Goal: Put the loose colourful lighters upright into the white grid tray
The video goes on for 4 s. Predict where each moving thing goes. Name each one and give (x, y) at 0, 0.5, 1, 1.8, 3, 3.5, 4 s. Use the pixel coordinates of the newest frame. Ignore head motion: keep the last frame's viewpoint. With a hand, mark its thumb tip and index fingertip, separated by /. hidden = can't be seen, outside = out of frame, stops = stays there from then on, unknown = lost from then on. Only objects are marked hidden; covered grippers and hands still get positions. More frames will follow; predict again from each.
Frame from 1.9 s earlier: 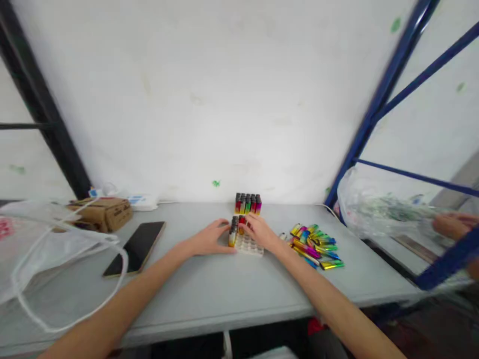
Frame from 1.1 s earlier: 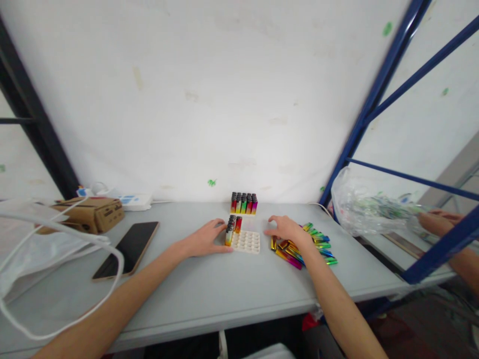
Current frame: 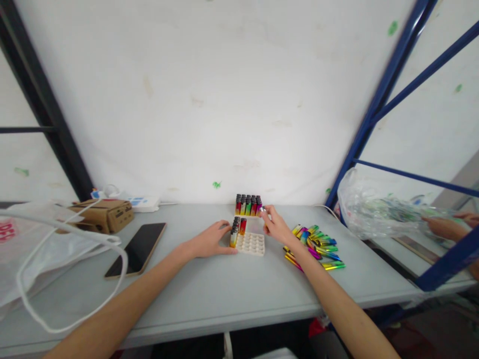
silver and gold lighter: (264, 213) (265, 220) (256, 224) (244, 231) stops
right hand: (260, 213)/(260, 213) (263, 209)/(268, 225) unknown

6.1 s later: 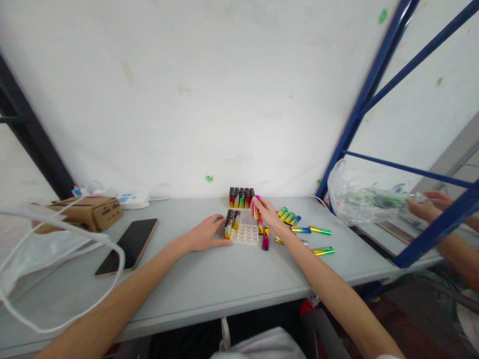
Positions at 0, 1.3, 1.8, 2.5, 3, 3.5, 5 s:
magenta and gold lighter: (257, 205) (246, 219) (237, 222) stops
left hand: (233, 243)/(231, 223) (233, 244)/(230, 222) (170, 217)/(152, 209) (151, 234)/(141, 222) (152, 233)/(140, 216) (154, 232)/(138, 211) (158, 227)/(142, 208)
right hand: (253, 197)/(252, 206) (243, 212)/(248, 218) (236, 226)/(242, 227) (237, 224)/(243, 231) (237, 226)/(243, 233) stops

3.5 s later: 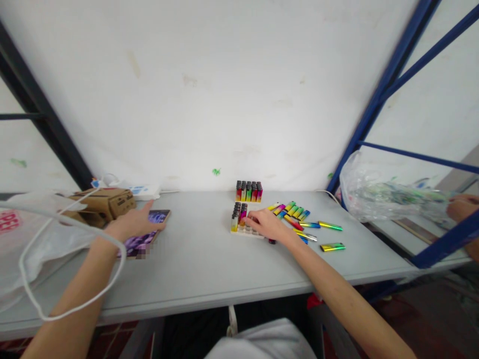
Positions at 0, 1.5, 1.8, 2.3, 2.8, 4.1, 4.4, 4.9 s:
silver and gold lighter: (272, 206) (272, 206) (273, 206) (274, 206) (272, 198) (265, 202) (252, 213) (245, 216)
left hand: (165, 222)/(150, 202) (168, 217)/(153, 199) (223, 220)/(224, 209) (237, 241)/(237, 218) (241, 236)/(236, 221) stops
right hand: (245, 219)/(250, 225) (244, 221)/(249, 224) (249, 220)/(253, 222) (272, 204)/(278, 201) (269, 201)/(268, 189) (257, 197)/(263, 208) (250, 205)/(255, 212) (243, 223)/(248, 224)

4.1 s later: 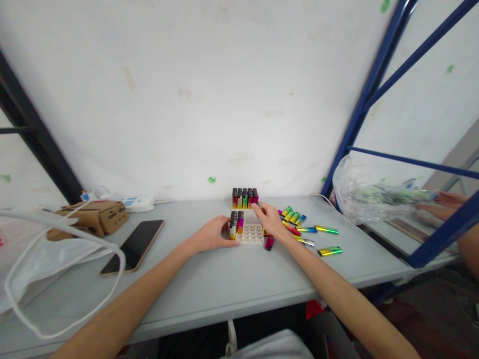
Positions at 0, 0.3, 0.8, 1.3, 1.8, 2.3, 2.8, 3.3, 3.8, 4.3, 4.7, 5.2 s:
silver and gold lighter: (261, 209) (249, 220) (241, 224) (240, 227) (240, 227) (240, 227) (240, 227) (240, 227) (240, 227) hidden hidden hidden
magenta and gold lighter: (279, 213) (279, 213) (279, 213) (270, 212) (263, 211) (263, 204) (263, 209) (265, 210) (251, 213) (243, 230) stops
right hand: (253, 205)/(260, 215) (247, 213)/(252, 220) (240, 232)/(245, 232) (269, 206)/(272, 208) (264, 213)/(259, 208) (259, 204)/(258, 197) (253, 206)/(260, 217) (258, 207)/(263, 216) (248, 212)/(251, 219) (241, 227)/(250, 233) (240, 233)/(247, 235) (261, 212)/(265, 217)

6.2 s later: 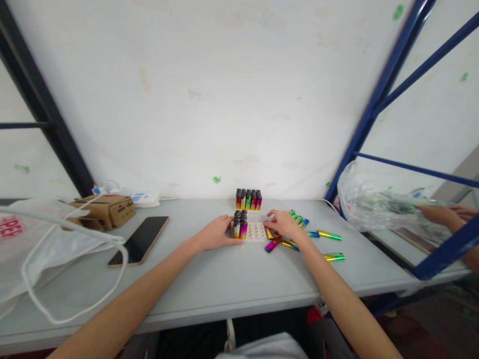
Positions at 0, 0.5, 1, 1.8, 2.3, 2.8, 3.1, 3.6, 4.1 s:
red and gold lighter: (269, 230) (267, 212) (267, 212) (256, 217) (250, 219) stops
green and gold lighter: (288, 215) (288, 215) (288, 215) (288, 215) (288, 215) (288, 215) (280, 215) (269, 216) (271, 218)
right hand: (265, 223)/(266, 218) (268, 202)/(264, 203) (258, 208)/(268, 219) (252, 212)/(259, 222) (250, 222)/(250, 221) (250, 224)/(251, 225) (279, 210)/(280, 209) (266, 218)/(263, 217) (268, 221)/(263, 212)

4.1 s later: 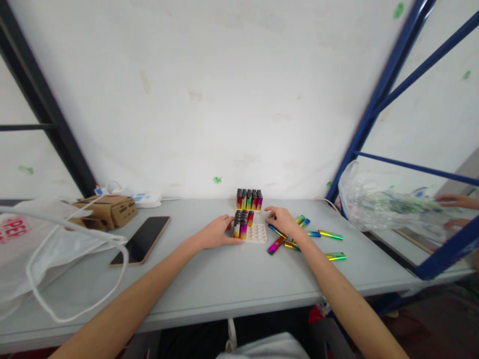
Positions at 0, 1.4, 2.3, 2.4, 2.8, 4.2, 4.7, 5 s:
green and gold lighter: (272, 217) hidden (263, 211) (262, 212) (251, 222) stops

